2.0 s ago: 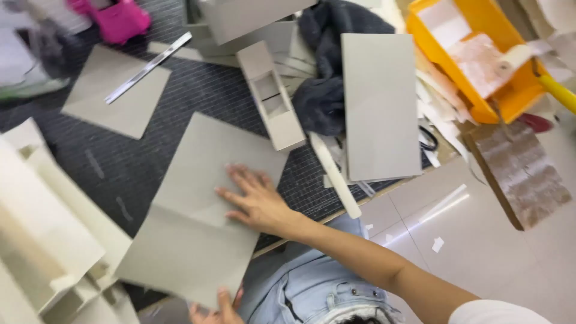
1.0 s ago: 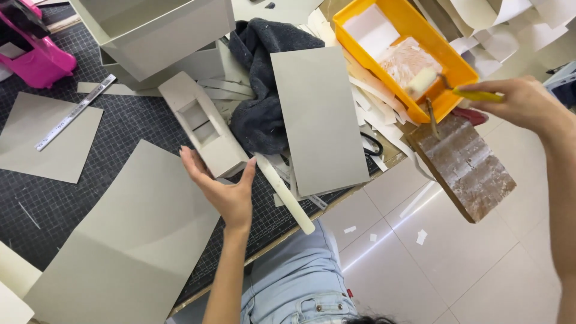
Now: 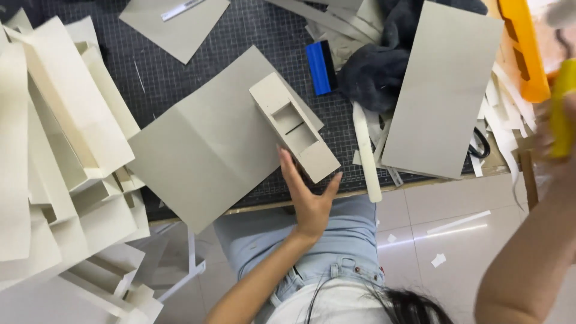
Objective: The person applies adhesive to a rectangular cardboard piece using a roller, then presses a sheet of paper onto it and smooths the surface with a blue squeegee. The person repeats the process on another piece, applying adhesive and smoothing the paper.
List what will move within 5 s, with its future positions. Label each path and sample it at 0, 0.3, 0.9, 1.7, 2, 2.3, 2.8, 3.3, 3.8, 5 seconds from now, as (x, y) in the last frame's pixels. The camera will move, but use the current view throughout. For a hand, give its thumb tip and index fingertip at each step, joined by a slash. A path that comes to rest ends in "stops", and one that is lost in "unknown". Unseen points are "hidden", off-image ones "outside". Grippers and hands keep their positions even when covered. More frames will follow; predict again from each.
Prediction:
glue roller with yellow handle: (468, 107) (319, 123) (265, 115) (270, 111) (273, 106) (273, 93) (330, 176) (315, 196) (329, 211) (315, 193)
left hand: (342, 176)/(287, 153) (340, 177)/(333, 161) (341, 177)/(336, 165) (340, 175)/(335, 159) (339, 175)/(333, 157) (340, 174)/(334, 159) (340, 179)/(294, 155) (338, 176)/(293, 155) (335, 173)/(294, 153) (319, 172)/(291, 150)

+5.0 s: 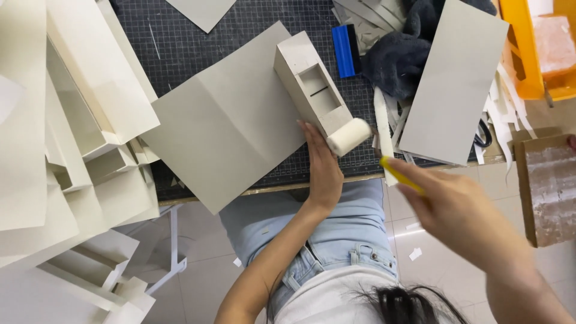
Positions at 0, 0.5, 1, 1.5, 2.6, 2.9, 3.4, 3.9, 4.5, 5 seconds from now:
glue roller with yellow handle: (379, 156) (308, 48) (322, 43) (339, 62) (357, 151) (383, 167) (381, 142) (379, 140) (337, 27) (411, 38)
right hand: (401, 193)/(388, 161) (328, 73)/(316, 53) (342, 75)/(329, 52) (362, 88)/(348, 60) (371, 193)/(363, 156) (409, 207)/(394, 171) (400, 181)/(388, 150) (400, 178)/(388, 146) (360, 50)/(349, 27) (450, 78)/(440, 51)

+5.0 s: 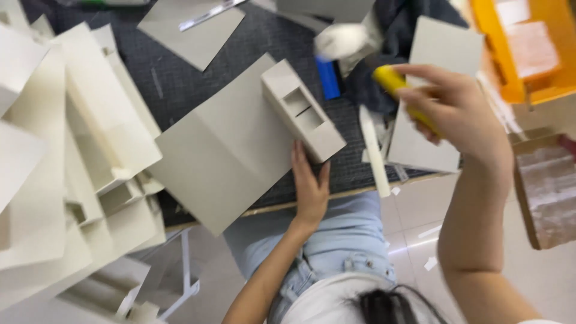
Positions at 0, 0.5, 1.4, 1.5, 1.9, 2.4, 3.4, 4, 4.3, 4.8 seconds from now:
gray paper sheet: (229, 147) (229, 148) (243, 141) (246, 140) (254, 136) (266, 122) (285, 101) stops
rectangular cardboard box with cutout: (302, 111) (302, 111) (298, 106) (302, 103) (289, 102) (311, 87) (241, 142) (240, 143) stops
left hand: (328, 167)/(301, 145) (213, 211)/(186, 203) (224, 196)/(194, 187) (225, 196)/(197, 185) (245, 177)/(210, 171) (251, 182)/(213, 163) (252, 183)/(213, 160) (250, 182)/(217, 159) stops

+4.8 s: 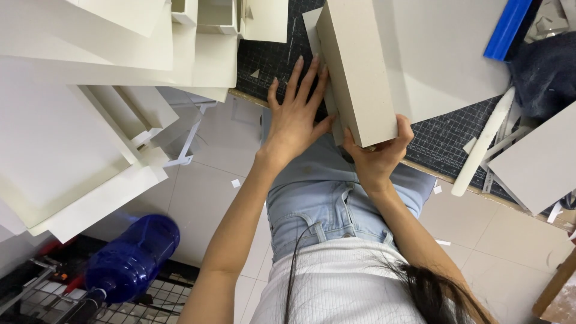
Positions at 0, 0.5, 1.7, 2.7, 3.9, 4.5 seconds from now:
rectangular cardboard box with cutout: (356, 67) (359, 68) (358, 71) (357, 72) (361, 70) (371, 52)
left hand: (336, 117)/(324, 69) (337, 117)/(326, 69) (339, 117)/(327, 70) (328, 109)/(317, 61) (334, 123)/(323, 47) (342, 113)/(385, 74)
right hand: (348, 131)/(395, 116) (348, 131)/(395, 115) (351, 130)/(397, 114) (344, 126)/(398, 111) (346, 120)/(397, 102) (354, 114)/(412, 83)

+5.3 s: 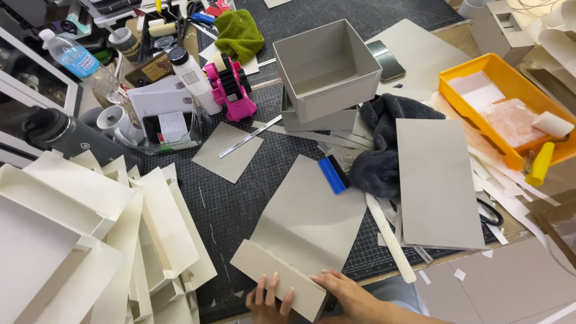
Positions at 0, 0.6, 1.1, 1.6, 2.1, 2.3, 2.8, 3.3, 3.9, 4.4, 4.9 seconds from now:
gray paper sheet: (304, 223) (304, 228) (287, 239) (312, 248) (311, 244) (311, 249) (311, 245) (309, 247) (309, 252) (303, 246) (312, 240)
blue squeegee: (334, 174) (334, 174) (334, 174) (334, 174) (334, 174) (334, 174) (334, 174) (334, 174) (334, 174) (325, 170) (261, 212)
left hand: (294, 291)/(292, 289) (304, 312)/(298, 291) (235, 217)/(249, 207) (270, 202)/(272, 207) (255, 213)/(243, 196) (269, 231)/(243, 217) (273, 237)/(245, 227) (277, 237)/(246, 229) (280, 238)/(248, 225) (245, 264)/(203, 268) (242, 269)/(245, 268)
right hand: (320, 320)/(313, 279) (359, 257)/(355, 232) (427, 216)/(432, 197) (328, 238)/(323, 221) (271, 239)/(263, 220) (266, 230)/(261, 220) (259, 207)/(257, 198) (372, 156)/(374, 144) (371, 180)/(364, 171) (323, 181)/(321, 167) (255, 220)/(245, 203)

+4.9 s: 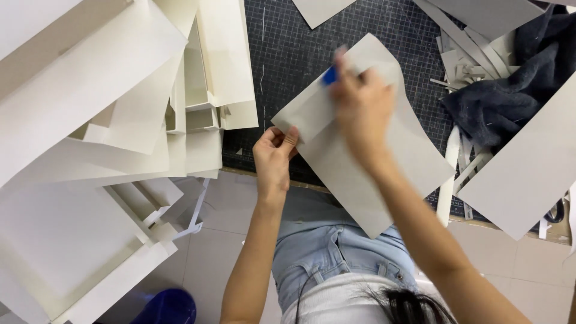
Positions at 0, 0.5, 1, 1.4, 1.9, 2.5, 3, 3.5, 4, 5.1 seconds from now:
gray paper sheet: (369, 140) (366, 137) (353, 141) (357, 136) (356, 137) (356, 138) (360, 131) (360, 134) (376, 133) (371, 126)
blue squeegee: (333, 76) (299, 94) (296, 121) (281, 109) (299, 127) (292, 111) (328, 54) (368, 33) (315, 85) (316, 121)
left hand: (295, 130)/(295, 130) (294, 126)/(292, 129) (289, 126)/(291, 126) (289, 127)/(289, 126) (291, 127)/(290, 127) (290, 124)/(291, 128) (289, 128)/(291, 128) (292, 128)/(294, 128) (294, 124)/(293, 131) (292, 117)/(293, 123)
right hand: (336, 82)/(341, 53) (302, 103)/(294, 82) (301, 116)/(292, 119) (290, 107)/(283, 111) (305, 112)/(296, 126) (306, 102)/(292, 88) (333, 59)/(334, 48) (362, 49)/(357, 20) (328, 78)/(325, 61) (317, 119)/(308, 103)

